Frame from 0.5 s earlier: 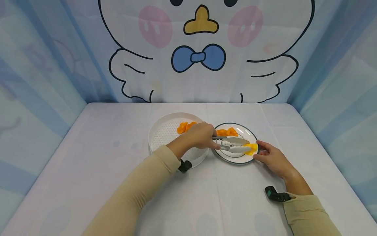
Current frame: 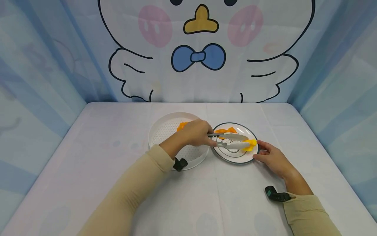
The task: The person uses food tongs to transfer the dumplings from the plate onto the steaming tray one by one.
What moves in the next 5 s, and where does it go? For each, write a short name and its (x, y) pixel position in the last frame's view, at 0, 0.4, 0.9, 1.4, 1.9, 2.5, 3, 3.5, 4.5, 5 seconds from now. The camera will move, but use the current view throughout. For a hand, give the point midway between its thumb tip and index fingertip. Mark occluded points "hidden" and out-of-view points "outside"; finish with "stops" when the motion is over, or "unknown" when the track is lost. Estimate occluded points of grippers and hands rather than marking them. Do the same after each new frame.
metal food tongs: (226, 140) (211, 133) (183, 130) (177, 135) (177, 137) (180, 131) (195, 130) (205, 131) (209, 131) (212, 131)
yellow dumpling: (249, 145) (238, 135) (211, 129) (203, 135) (202, 137) (199, 140) stops
left hand: (215, 142) (202, 136) (175, 133) (169, 137) (169, 138) (172, 133) (187, 132) (196, 135) (201, 134) (202, 134)

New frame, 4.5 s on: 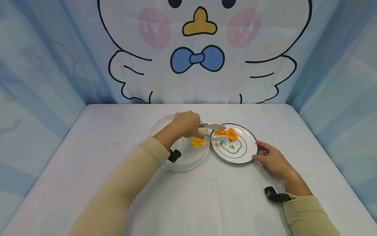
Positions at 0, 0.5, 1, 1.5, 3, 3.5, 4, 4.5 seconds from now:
metal food tongs: (209, 132) (211, 132) (204, 126) (186, 120) (159, 124) (177, 125) (196, 129) (207, 132)
orange dumpling: (221, 133) (226, 134) (225, 128) (209, 120) (175, 123) stops
left hand: (201, 135) (202, 135) (195, 129) (178, 123) (151, 127) (169, 127) (189, 132) (197, 136)

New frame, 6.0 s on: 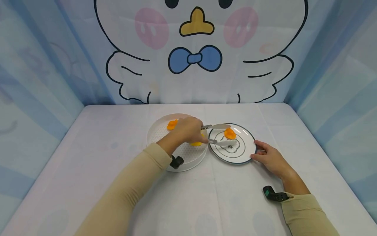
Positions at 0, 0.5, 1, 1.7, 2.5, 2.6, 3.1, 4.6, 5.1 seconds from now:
orange dumpling: (230, 134) (230, 133) (230, 130) (230, 130) (223, 139) (223, 137) (223, 137) (227, 141) (230, 138)
left hand: (205, 137) (205, 137) (205, 135) (205, 135) (198, 138) (198, 138) (198, 140) stops

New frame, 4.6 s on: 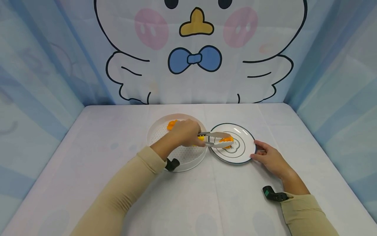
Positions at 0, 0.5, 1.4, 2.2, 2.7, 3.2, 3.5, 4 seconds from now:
metal food tongs: (211, 140) (212, 136) (182, 134) (173, 148) (175, 148) (164, 143) (154, 140) (140, 139)
orange dumpling: (227, 141) (230, 138) (205, 131) (194, 148) (196, 151) stops
left hand: (202, 143) (201, 141) (173, 136) (164, 150) (167, 150) (157, 147) (148, 145) (134, 145)

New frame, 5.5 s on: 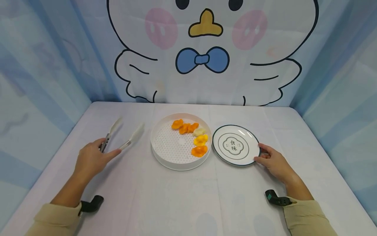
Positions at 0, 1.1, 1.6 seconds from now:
metal food tongs: (117, 141) (117, 150) (117, 153)

